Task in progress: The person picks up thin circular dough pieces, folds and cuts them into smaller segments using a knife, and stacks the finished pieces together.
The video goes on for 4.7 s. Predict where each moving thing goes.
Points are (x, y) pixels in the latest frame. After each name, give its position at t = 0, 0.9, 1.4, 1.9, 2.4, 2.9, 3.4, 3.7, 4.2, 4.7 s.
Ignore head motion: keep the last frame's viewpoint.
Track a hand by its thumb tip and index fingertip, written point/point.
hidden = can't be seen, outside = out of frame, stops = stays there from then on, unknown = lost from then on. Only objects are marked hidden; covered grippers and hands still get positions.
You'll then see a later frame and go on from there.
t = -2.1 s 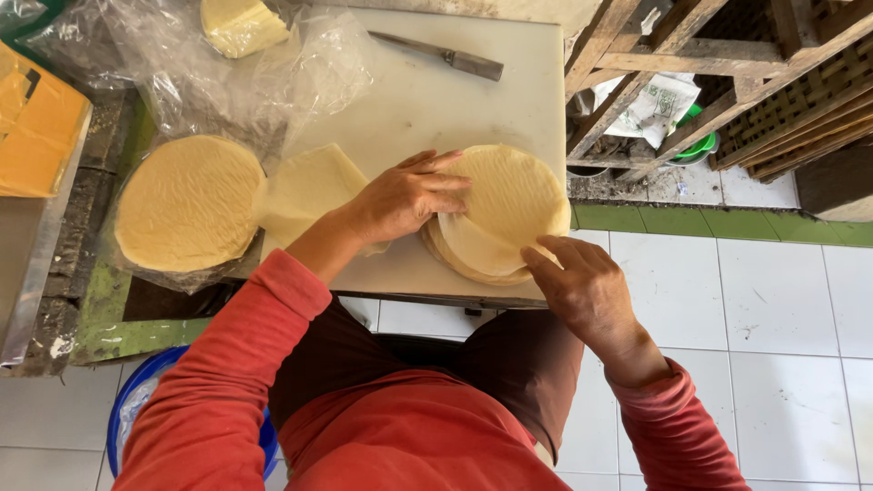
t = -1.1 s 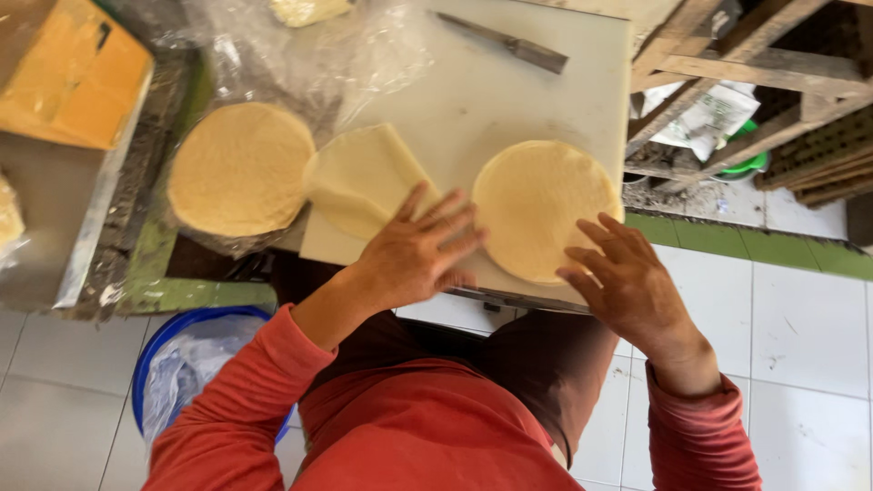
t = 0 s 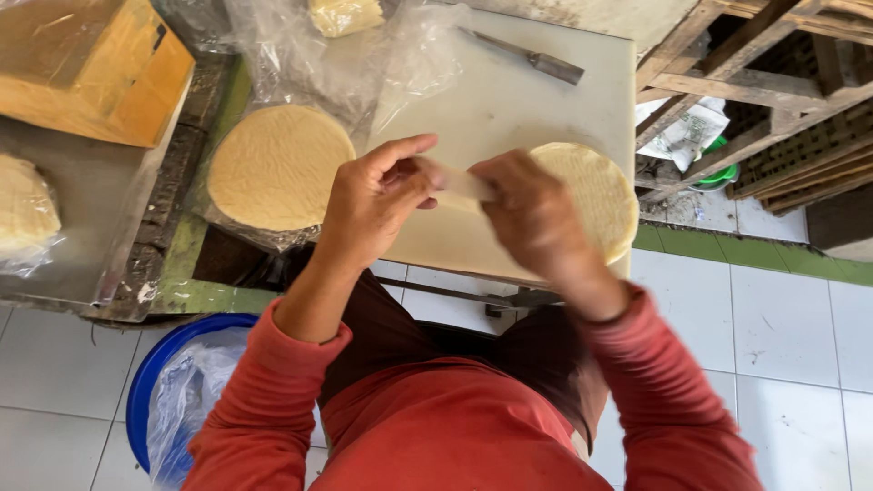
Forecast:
kitchen knife with dark handle: (527, 56) (527, 56) (527, 56) (527, 56) (510, 65) (629, 150) (603, 164) (623, 183) (667, 282) (661, 291)
thin round dough sheet: (457, 184) (561, 204) (556, 207) (544, 201) (539, 215) stops
white cutting board: (498, 147) (498, 147) (498, 147) (498, 147) (498, 147) (479, 138) (472, 137) (478, 143) (486, 151) (486, 151)
left hand: (439, 176)/(437, 137) (516, 250)/(520, 243) (514, 265)/(520, 252) (531, 273)/(538, 222) (527, 301)/(533, 225) (425, 239)/(400, 184) (408, 241)/(386, 199) (410, 238)/(382, 192) (641, 267)/(641, 249) (633, 279)/(633, 263)
right hand: (487, 201)/(478, 182) (589, 262)/(584, 247) (580, 276)/(584, 248) (545, 249)/(565, 201) (525, 90)/(533, 76) (607, 186)/(625, 191) (583, 196)/(611, 175) (591, 217)/(618, 202) (629, 313)/(626, 298) (623, 316)/(621, 300)

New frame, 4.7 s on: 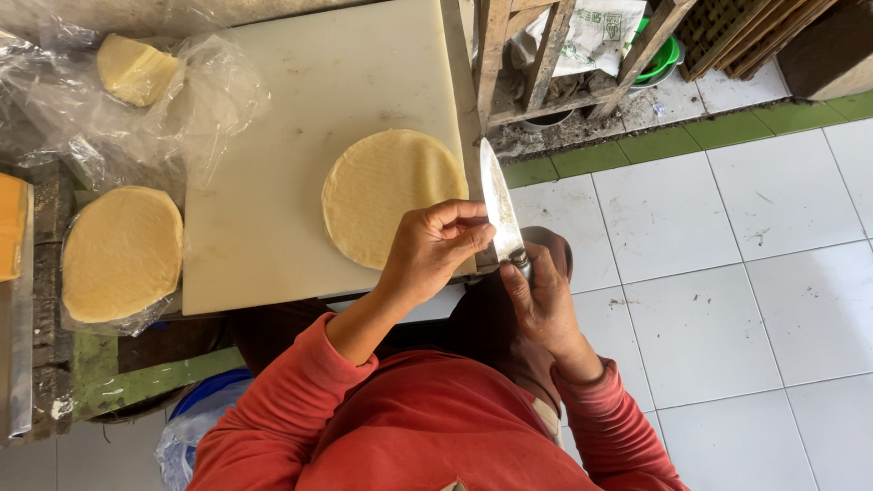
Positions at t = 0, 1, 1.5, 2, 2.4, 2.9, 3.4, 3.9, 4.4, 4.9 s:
kitchen knife with dark handle: (507, 237) (503, 261) (517, 195) (486, 168) (525, 169) (517, 158) (486, 71) (547, 142) (498, 135) (515, 66)
left hand: (487, 231)/(490, 213) (477, 199)/(484, 181) (465, 294)/(469, 262) (454, 288)/(473, 266) (501, 274)/(488, 216) (515, 282)/(494, 226) (499, 303)/(501, 265) (345, 265)/(329, 238) (334, 251)/(308, 222) (341, 249)/(308, 216)
right hand: (507, 268)/(510, 250) (506, 288)/(505, 269) (532, 199)/(524, 221) (501, 179)/(493, 202) (504, 195)/(502, 196) (491, 185)/(485, 194) (479, 84)/(481, 130) (542, 163)/(541, 161) (507, 153)/(521, 186) (520, 106)/(530, 75)

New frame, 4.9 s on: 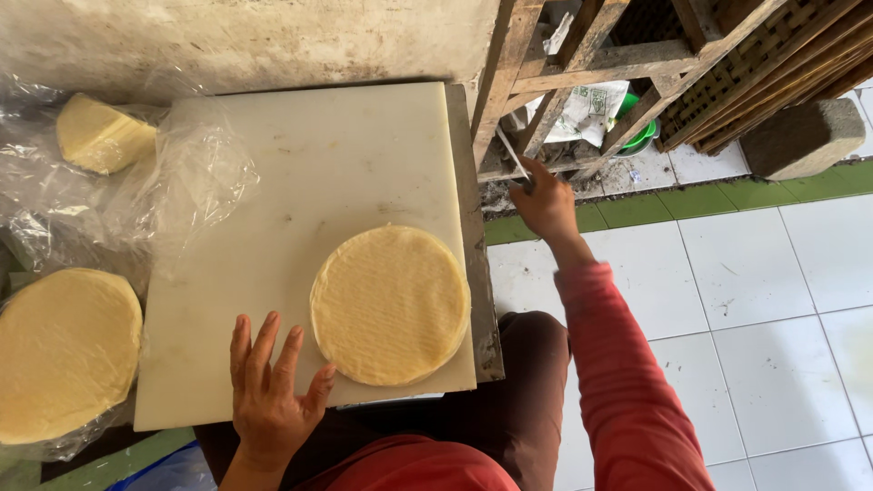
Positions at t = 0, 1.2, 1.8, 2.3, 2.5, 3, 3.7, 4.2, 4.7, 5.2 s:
kitchen knife with dark handle: (520, 166) (480, 152) (498, 148) (589, 266) (569, 309) (469, 397) (443, 424) (445, 426) (438, 424) (436, 431)
left hand: (333, 364)/(296, 329) (328, 353)/(293, 327) (326, 353)/(293, 327) (290, 373)/(284, 352) (341, 386)/(352, 362) (417, 397)/(447, 336) (399, 388)/(415, 376) (397, 421)/(414, 398) (412, 443)/(414, 432) (378, 417)/(389, 409)
right hand: (516, 185)/(525, 155) (489, 176)/(497, 177) (501, 167)/(508, 167) (557, 288)/(571, 299) (538, 352)/(559, 356) (459, 466)/(488, 453) (441, 487)/(474, 471) (448, 471)/(433, 442) (435, 473)/(421, 437) (435, 474)/(428, 453)

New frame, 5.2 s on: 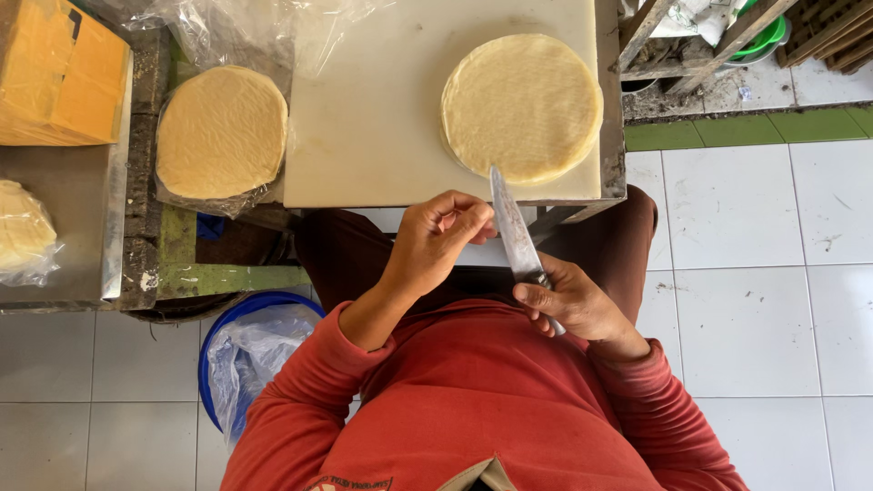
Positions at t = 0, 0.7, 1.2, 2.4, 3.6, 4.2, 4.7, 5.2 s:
kitchen knife with dark handle: (524, 255) (530, 244) (524, 260) (687, 121) (634, 89) (638, 103) outside outside
left hand: (483, 214)/(490, 217) (509, 249)/(516, 245) (500, 242)/(506, 243) (413, 149)/(406, 128) (423, 155)/(405, 130) stops
right hand: (519, 287)/(510, 278) (522, 279)/(509, 268) (517, 292)/(510, 286) (663, 138)/(683, 139) (635, 107)/(646, 108) (638, 123)/(652, 122) (704, 36)/(683, 56) outside/(613, 40)

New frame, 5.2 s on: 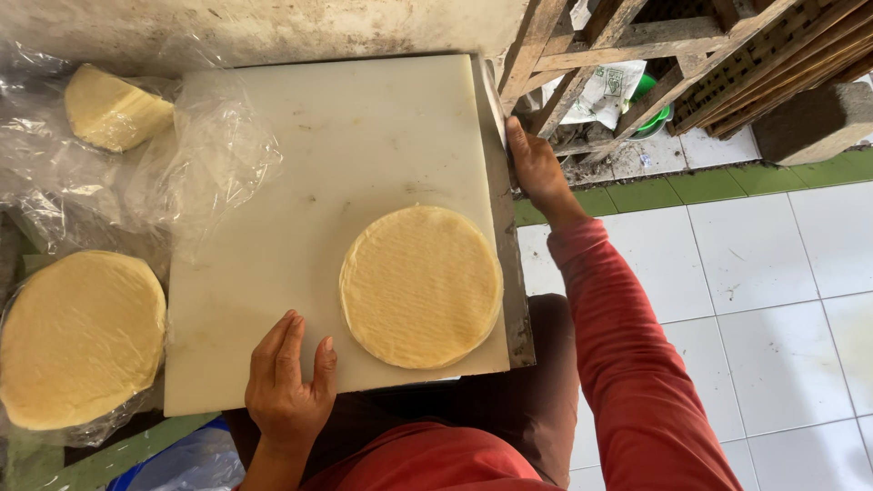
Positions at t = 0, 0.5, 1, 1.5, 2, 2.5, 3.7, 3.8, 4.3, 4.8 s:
kitchen knife with dark handle: (502, 120) (551, 154) (591, 242) (313, 300) (86, 234) (40, 270) (40, 270) (40, 270) (122, 275) (20, 287)
left hand: (326, 336)/(297, 317) (322, 336)/(293, 319) (327, 337)/(291, 321) (267, 419)/(248, 415) outside (211, 490)/(193, 487) (310, 353)/(288, 334) (321, 366)/(309, 345) (336, 401)/(328, 374) (358, 411)/(339, 385)
right hand: (516, 123)/(510, 162) (561, 159)/(551, 207) (592, 244)/(589, 274) (377, 316)/(357, 279) (155, 235)/(124, 225) (345, 274)/(336, 257) (292, 337)/(276, 312) (190, 340)/(159, 317) (160, 282)/(165, 264) (125, 316)/(90, 278)

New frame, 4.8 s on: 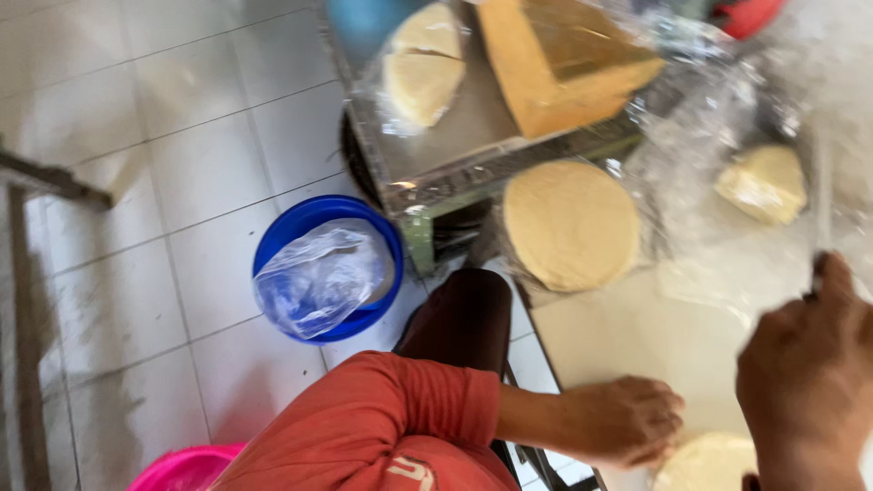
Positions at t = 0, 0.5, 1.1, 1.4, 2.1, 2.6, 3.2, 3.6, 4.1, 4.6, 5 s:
kitchen knife with dark handle: (823, 245) outside outside outside outside outside outside (756, 482) (752, 478) (747, 485) (756, 489)
left hand: (667, 456)/(671, 424) (716, 454)/(734, 424) (677, 443)/(709, 434) (710, 473)/(759, 484) (722, 447)/(768, 459) (727, 442)/(773, 456) (732, 474)/(783, 482) (703, 469)/(749, 470) (702, 460)/(752, 475) (706, 466)/(749, 477) (715, 468)/(756, 481)
right hand: (800, 315)/(826, 279) outside outside outside outside outside (692, 486)/outside (693, 483)/(725, 485) (686, 479)/(716, 476) (679, 481)/(734, 488) (673, 490)/outside

